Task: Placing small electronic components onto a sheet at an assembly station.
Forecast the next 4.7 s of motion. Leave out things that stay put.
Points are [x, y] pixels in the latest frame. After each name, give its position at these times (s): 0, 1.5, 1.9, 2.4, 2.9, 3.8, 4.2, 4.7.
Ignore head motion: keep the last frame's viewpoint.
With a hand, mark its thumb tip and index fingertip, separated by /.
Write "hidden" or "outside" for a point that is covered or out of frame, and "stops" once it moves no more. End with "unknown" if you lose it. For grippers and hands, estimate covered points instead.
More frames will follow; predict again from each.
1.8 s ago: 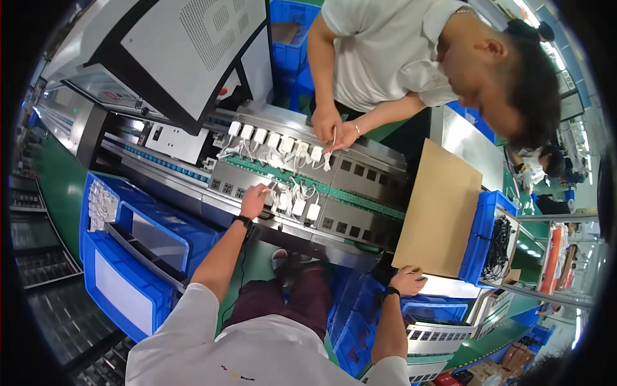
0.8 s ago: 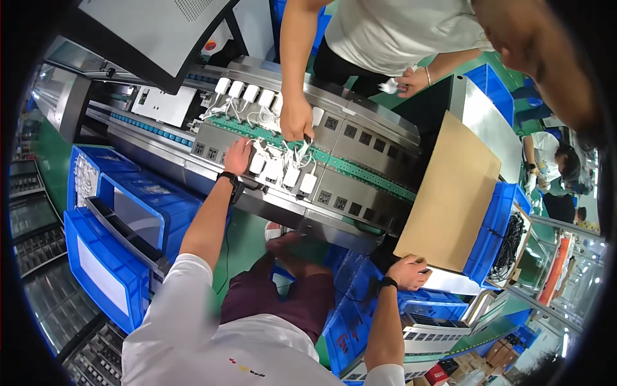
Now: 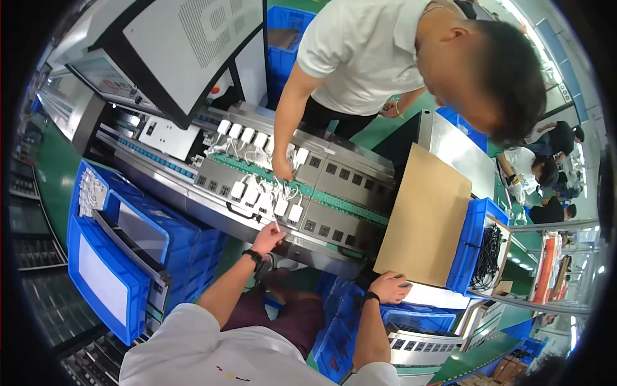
left hand: [284, 231]/[278, 234] [250, 192]/[244, 184] [263, 221]/[258, 216] [249, 207]/[247, 202] [244, 168]/[244, 164] [199, 213]/[187, 200] [171, 221]/[166, 227] [167, 223]/[166, 232]
right hand: [397, 274]/[405, 277] [394, 274]/[403, 277] [396, 274]/[403, 278] [399, 274]/[406, 279] [399, 274]/[406, 278] [400, 273]/[407, 278] [387, 283]/[403, 282] [381, 290]/[393, 287]

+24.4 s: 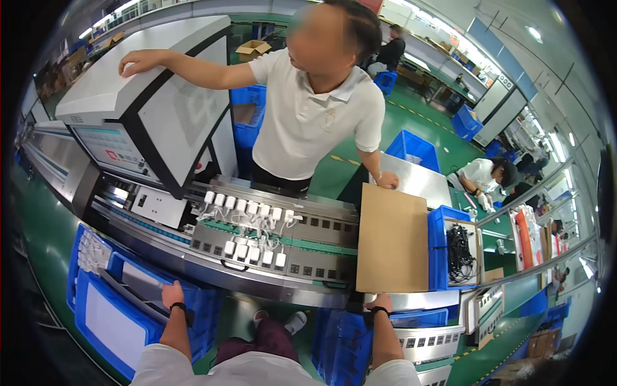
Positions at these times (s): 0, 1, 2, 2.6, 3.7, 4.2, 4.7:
left hand: [175, 283]/[170, 288] [176, 281]/[171, 287] [199, 299]/[179, 288] [199, 298]/[179, 290] [180, 285]/[182, 294] stops
right hand: [368, 306]/[382, 299] [366, 306]/[380, 298] [372, 304]/[384, 294] [374, 304]/[387, 294] [271, 297]/[276, 292] [241, 273]/[241, 268] [241, 270]/[242, 269]

